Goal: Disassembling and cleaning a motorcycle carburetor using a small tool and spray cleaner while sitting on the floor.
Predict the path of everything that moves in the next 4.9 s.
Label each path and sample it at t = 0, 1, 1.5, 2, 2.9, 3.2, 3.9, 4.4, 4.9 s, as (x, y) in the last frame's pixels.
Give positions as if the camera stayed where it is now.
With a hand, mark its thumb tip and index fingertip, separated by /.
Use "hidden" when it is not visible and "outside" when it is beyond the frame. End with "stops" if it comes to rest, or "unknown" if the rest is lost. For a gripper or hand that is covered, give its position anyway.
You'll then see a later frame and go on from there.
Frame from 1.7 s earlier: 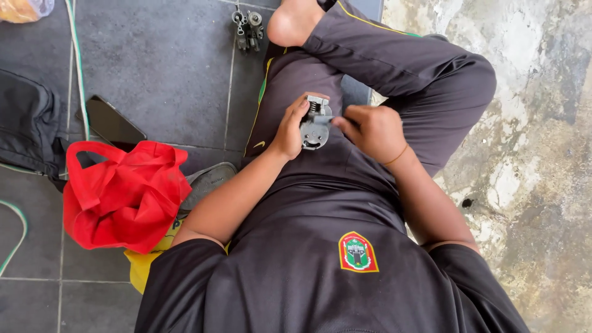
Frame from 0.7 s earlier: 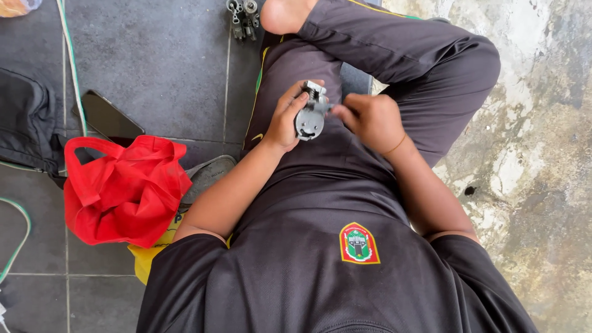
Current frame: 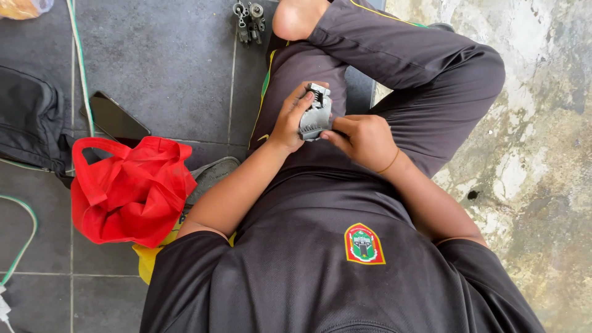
gray toothbrush: (327, 130) (338, 113) (340, 114) (333, 123) (338, 111) (339, 110) (335, 120) (332, 122) (346, 109)
left hand: (311, 93)/(326, 85) (314, 98)/(323, 87) (317, 100)/(325, 88) (323, 107)/(330, 93) (313, 97)/(325, 93) (313, 96)/(326, 92) (319, 103)/(330, 93) (314, 95)/(327, 92) (315, 92)/(331, 90)
right hand: (325, 133)/(342, 137) (338, 114)/(356, 115) (340, 116)/(356, 115) (326, 132)/(343, 130) (338, 112)/(353, 113) (339, 110)/(356, 112) (334, 119)/(351, 121) (329, 124)/(343, 122) (347, 110)/(362, 110)

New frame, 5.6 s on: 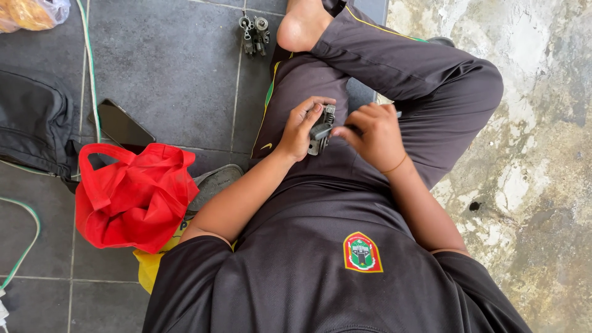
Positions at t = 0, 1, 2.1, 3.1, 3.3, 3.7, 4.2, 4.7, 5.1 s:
gray toothbrush: (336, 129) (346, 116) (350, 115) (334, 148) (337, 135) (332, 145) (330, 139) (346, 118) (336, 133)
left hand: (315, 101)/(326, 98) (318, 99)/(331, 97) (323, 102)/(330, 95) (323, 113)/(329, 97) (321, 114)/(327, 94) (321, 115)/(326, 100) (322, 106)/(327, 97) (323, 108)/(324, 97) (326, 112)/(327, 101)
right hand: (332, 132)/(350, 129) (347, 117)/(360, 118) (352, 116)/(368, 119) (329, 149)/(345, 145) (335, 135)/(350, 132) (326, 148)/(343, 142) (327, 141)/(345, 138) (346, 120)/(362, 120) (334, 135)/(354, 132)

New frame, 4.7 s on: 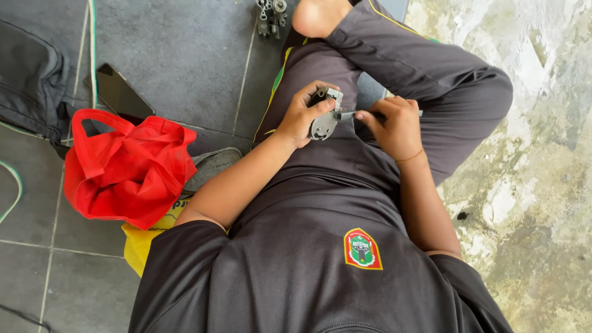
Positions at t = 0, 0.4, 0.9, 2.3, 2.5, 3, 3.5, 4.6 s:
gray toothbrush: (356, 115) (345, 129) (354, 114) (347, 124) (350, 118) (345, 130) (339, 140) (338, 130)
right hand: (356, 116)/(373, 118) (344, 131)/(364, 129) (354, 116)/(373, 116) (346, 125)/(365, 127) (349, 120)/(367, 121) (341, 131)/(360, 131) (333, 143)/(355, 138) (334, 132)/(353, 131)

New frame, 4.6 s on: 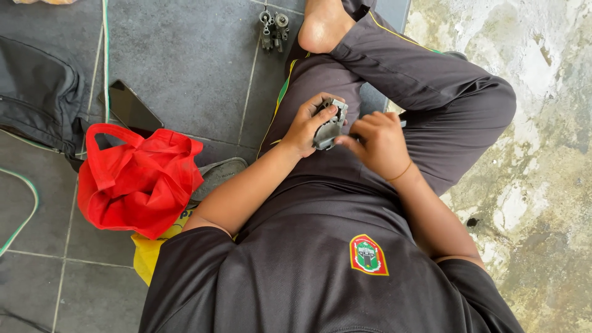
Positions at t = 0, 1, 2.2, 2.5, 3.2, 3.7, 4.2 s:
gray toothbrush: (339, 138) (348, 130) (340, 144) (339, 144) (349, 129) (351, 122) (353, 121)
right hand: (336, 140)/(355, 139) (344, 132)/(366, 128) (337, 145)/(357, 141) (336, 146)/(356, 141) (346, 130)/(367, 130) (350, 123)/(368, 123) (352, 123)/(370, 124)

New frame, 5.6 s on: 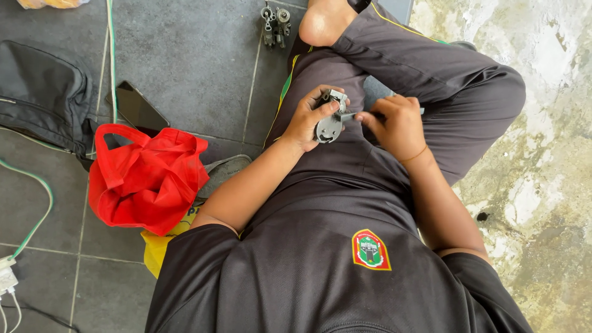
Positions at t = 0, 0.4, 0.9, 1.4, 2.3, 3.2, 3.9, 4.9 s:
gray metal carburetor part with spring: (330, 117) (332, 118) (334, 115) (399, 90) (366, 113) (343, 119) (338, 114) (337, 116)
gray toothbrush: (357, 116) (342, 138) (350, 127) (430, 104) (379, 127) (361, 122) (353, 126) (363, 118)
left hand: (339, 105)/(342, 92) (342, 106)/(345, 94) (343, 104)/(346, 88) (422, 89)/(433, 52) (382, 99)/(388, 85) (355, 105)/(359, 98) (349, 98)/(353, 91) (340, 95)/(348, 93)
right hand: (357, 117)/(375, 117) (340, 141)/(360, 137) (348, 130)/(369, 131) (427, 101)/(443, 116) (378, 130)/(397, 132) (359, 124)/(379, 126) (350, 130)/(368, 130) (360, 118)/(382, 125)

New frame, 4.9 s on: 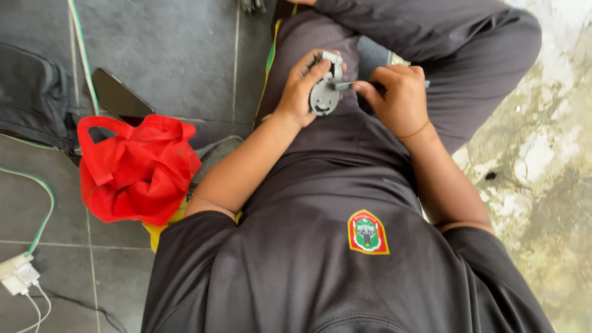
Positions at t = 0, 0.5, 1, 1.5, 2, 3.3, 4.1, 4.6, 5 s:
gray metal carburetor part with spring: (326, 85) (326, 84) (331, 89) (334, 90) (329, 96) (325, 107) (332, 85) stops
gray toothbrush: (355, 85) (359, 81) (345, 90) (351, 80) (368, 73) (356, 115) (365, 99) (359, 92) (366, 90)
left hand: (326, 61)/(336, 57) (323, 59)/(337, 57) (321, 56)/(345, 64) (326, 58)/(345, 58) (344, 97)/(346, 70) (340, 119)/(328, 93) (340, 64)/(352, 62) (332, 60)/(346, 67) (336, 59)/(348, 66)
right hand: (351, 85)/(376, 90) (354, 82)/(381, 86) (338, 99)/(365, 96) (347, 85)/(369, 83) (365, 78)/(381, 80) (351, 117)/(380, 120) (360, 98)/(395, 106) (356, 93)/(378, 100) (362, 88)/(385, 100)

